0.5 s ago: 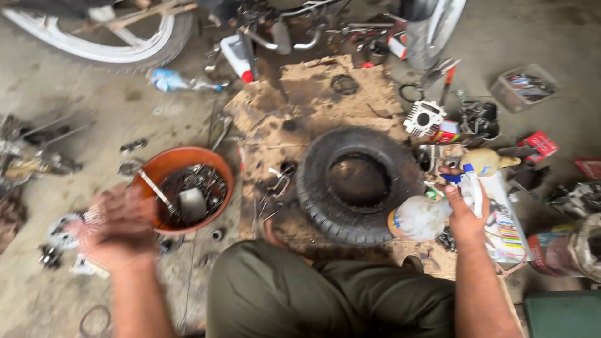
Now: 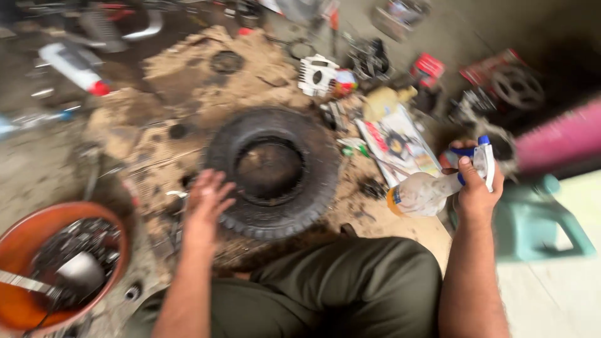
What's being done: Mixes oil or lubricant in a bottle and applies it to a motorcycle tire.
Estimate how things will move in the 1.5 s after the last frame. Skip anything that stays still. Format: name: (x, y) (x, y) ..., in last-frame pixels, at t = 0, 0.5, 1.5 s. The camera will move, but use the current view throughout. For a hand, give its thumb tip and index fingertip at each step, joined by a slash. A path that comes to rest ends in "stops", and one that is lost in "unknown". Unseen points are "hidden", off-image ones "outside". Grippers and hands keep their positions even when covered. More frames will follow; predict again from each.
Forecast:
translucent spray bottle with blue and white trigger: (438, 189) (466, 233) (478, 233)
left hand: (206, 190)/(206, 173) (191, 181)/(201, 166) (202, 179)/(206, 165)
right hand: (464, 161)/(468, 146) (487, 218)/(500, 207) (348, 124)/(373, 93)

